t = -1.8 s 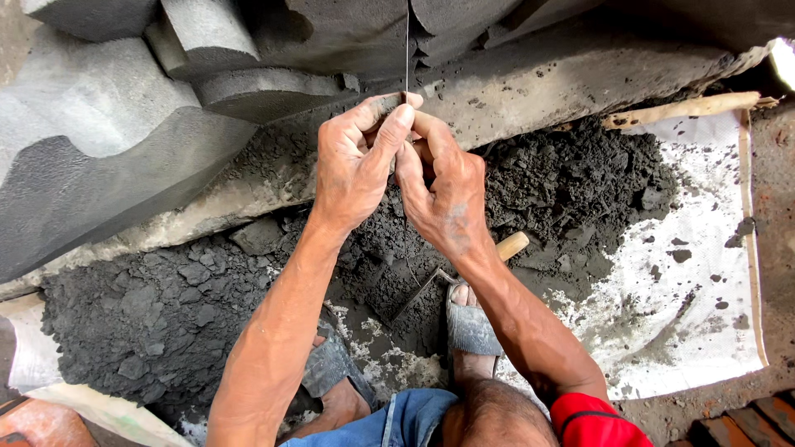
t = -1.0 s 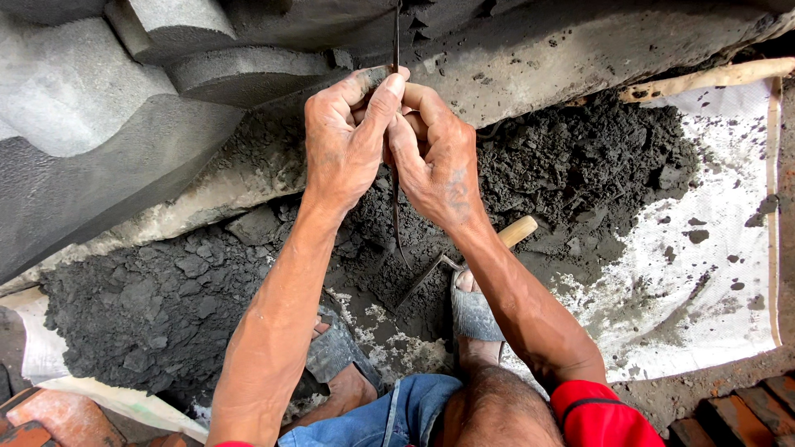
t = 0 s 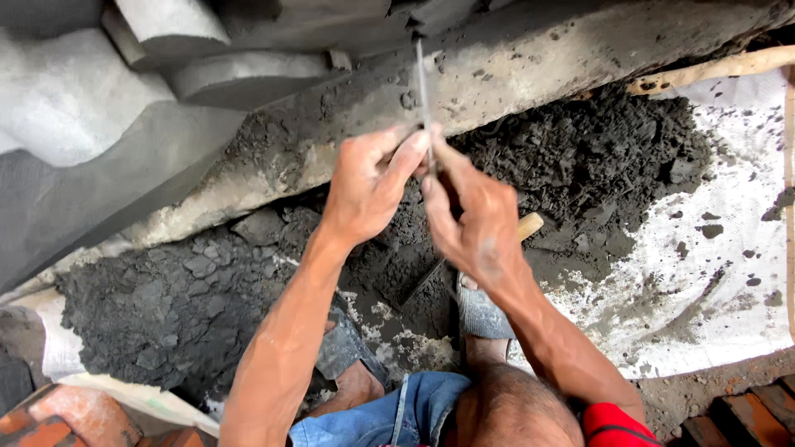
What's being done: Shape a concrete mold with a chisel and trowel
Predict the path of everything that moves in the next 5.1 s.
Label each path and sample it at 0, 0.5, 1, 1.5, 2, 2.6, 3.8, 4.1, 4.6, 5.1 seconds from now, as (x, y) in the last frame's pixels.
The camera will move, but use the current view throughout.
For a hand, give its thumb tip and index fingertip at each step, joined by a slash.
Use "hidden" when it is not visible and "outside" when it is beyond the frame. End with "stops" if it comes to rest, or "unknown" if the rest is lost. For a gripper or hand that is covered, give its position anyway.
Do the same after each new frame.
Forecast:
thin double-ended metal chisel: (430, 159) (426, 141) (413, 130) (410, 134) (449, 174) (409, 128) (430, 116) (437, 111) (458, 156) (502, 200)
left hand: (427, 128)/(443, 153) (418, 93)/(440, 102) (400, 80)/(425, 77) (397, 86)/(422, 89) (450, 137)/(456, 157) (401, 73)/(425, 67) (420, 84)/(433, 70) (429, 77)/(444, 67) (425, 79)/(443, 86) (450, 186)/(458, 189)
right hand: (429, 174)/(423, 141) (419, 136)/(417, 110) (407, 120)/(406, 115) (408, 146)/(404, 135) (446, 190)/(450, 161) (402, 116)/(402, 76) (423, 111)/(417, 73) (430, 107)/(426, 67) (455, 170)/(455, 155) (500, 213)/(498, 182)

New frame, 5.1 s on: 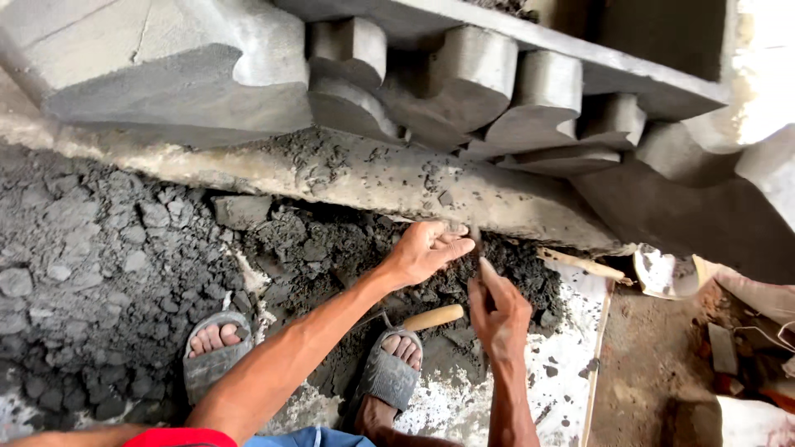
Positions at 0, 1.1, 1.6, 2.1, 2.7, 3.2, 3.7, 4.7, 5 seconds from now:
thin double-ended metal chisel: (483, 273) (504, 206) (503, 204) (502, 201) (499, 203) (482, 240) (478, 195) (509, 245) (511, 259)
left hand: (467, 245)/(460, 253) (504, 187)/(506, 197) (499, 178)/(506, 188) (500, 180)/(507, 189) (498, 173)/(498, 194) (477, 178)/(481, 200) (484, 173)/(485, 185) (475, 240)/(466, 214) (411, 351)/(410, 327)
right hand: (471, 284)/(478, 263) (501, 210)/(498, 187) (500, 201)/(497, 182) (499, 201)/(495, 188) (493, 194)/(493, 175) (480, 246)/(476, 233) (479, 198)/(479, 176) (494, 258)/(500, 244) (503, 259)/(496, 242)

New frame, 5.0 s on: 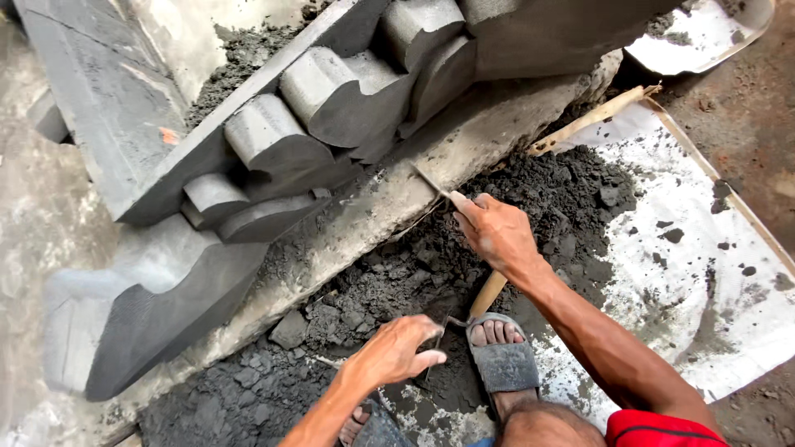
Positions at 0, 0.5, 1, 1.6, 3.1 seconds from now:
thin double-ended metal chisel: (460, 207) (412, 250) (345, 386) (355, 376) (309, 389)
trowel with wooden handle: (460, 323) (460, 323) (460, 323) (460, 323) (500, 272)
left hand: (445, 350)/(440, 326) (358, 400)/(325, 413) (320, 367)/(353, 376) (315, 355)/(336, 354) (308, 388)/(320, 377)
right hand: (452, 214)/(433, 207) (403, 257)/(415, 272) (346, 402)/(345, 390) (361, 377)/(355, 369) (508, 324)/(503, 317)

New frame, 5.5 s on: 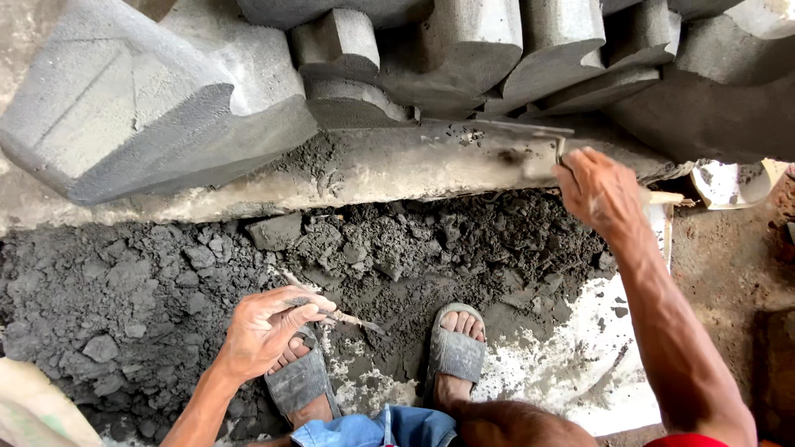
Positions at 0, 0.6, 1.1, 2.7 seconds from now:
thin double-ended metal chisel: (333, 315) (308, 318) (288, 321) (271, 337)
trowel with wooden handle: (559, 140) (525, 137) (429, 156) (412, 204)
left hand: (315, 312)/(331, 308) (313, 316)/(328, 314) (302, 325)/(315, 315) (273, 334)/(288, 333)
right hand: (558, 168)/(564, 172) (526, 165)/(543, 174) (427, 185)/(441, 191) (394, 234)/(414, 233)

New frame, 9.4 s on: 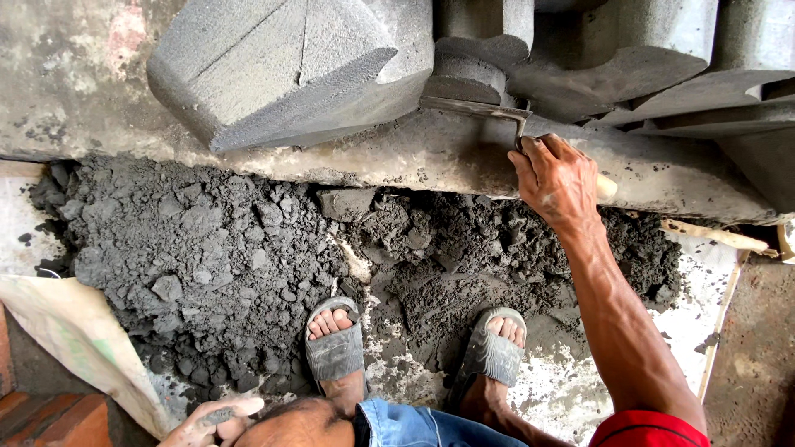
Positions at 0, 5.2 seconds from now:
trowel with wooden handle: (519, 124) (415, 214)
left hand: (226, 444)/(256, 399) (213, 385)/(184, 397)
right hand: (513, 151)/(526, 142) (423, 234)/(416, 255)

